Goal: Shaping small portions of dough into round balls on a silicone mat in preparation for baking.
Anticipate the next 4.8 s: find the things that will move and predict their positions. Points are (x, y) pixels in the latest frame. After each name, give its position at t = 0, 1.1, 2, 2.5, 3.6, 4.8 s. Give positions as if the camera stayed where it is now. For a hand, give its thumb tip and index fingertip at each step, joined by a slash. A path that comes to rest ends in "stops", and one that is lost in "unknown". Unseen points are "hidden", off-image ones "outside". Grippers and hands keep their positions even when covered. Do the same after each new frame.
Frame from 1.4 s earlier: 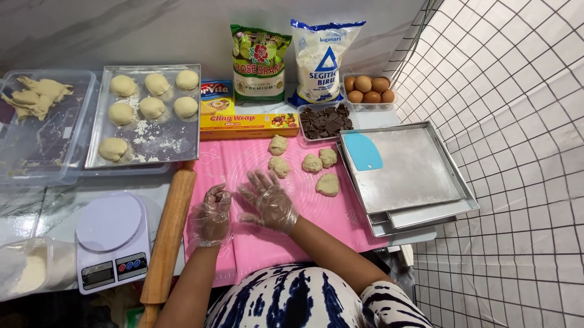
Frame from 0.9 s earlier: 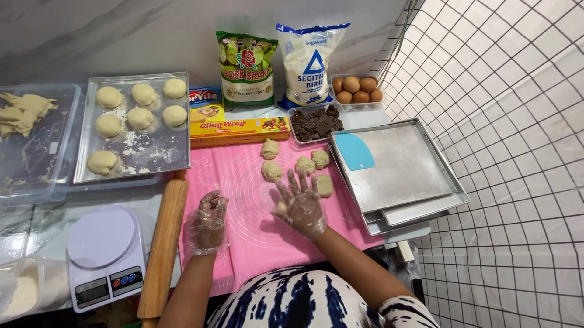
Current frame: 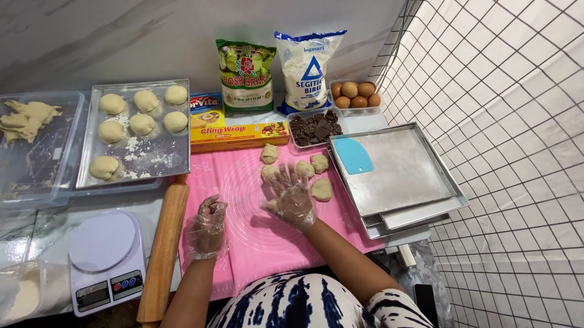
round dough ball: (273, 207) hidden hidden (281, 215) (291, 222) (290, 219)
left hand: (226, 205)/(218, 196) (224, 206)/(217, 197) (225, 208)/(218, 199) (214, 211)/(215, 199) (222, 212)/(216, 200) (248, 217)/(258, 205)
right hand: (259, 208)/(265, 173) (240, 250)/(235, 212) (258, 251)/(253, 215) (297, 202)/(298, 184) (287, 229)/(291, 213) (278, 231)/(281, 205)

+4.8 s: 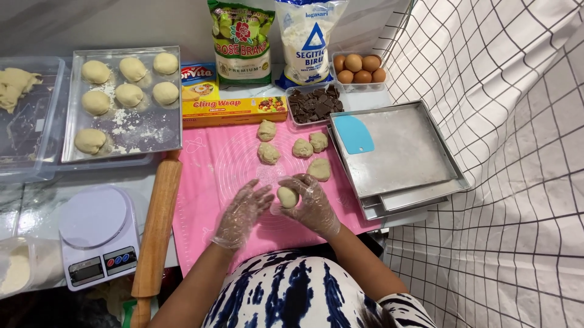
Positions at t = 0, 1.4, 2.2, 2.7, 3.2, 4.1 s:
round dough ball: (287, 196) (267, 198) (266, 197) (266, 196) (208, 188) (128, 130)
left hand: (244, 194)/(254, 181) (267, 198)/(268, 176) (259, 200)/(263, 183) (256, 202)/(262, 185) (230, 194)/(206, 172) (146, 140)/(121, 137)
right hand: (275, 208)/(278, 182) (283, 192)/(271, 183) (277, 200)/(272, 185) (270, 199)/(262, 180) (285, 190)/(278, 177) (281, 196)/(276, 185)

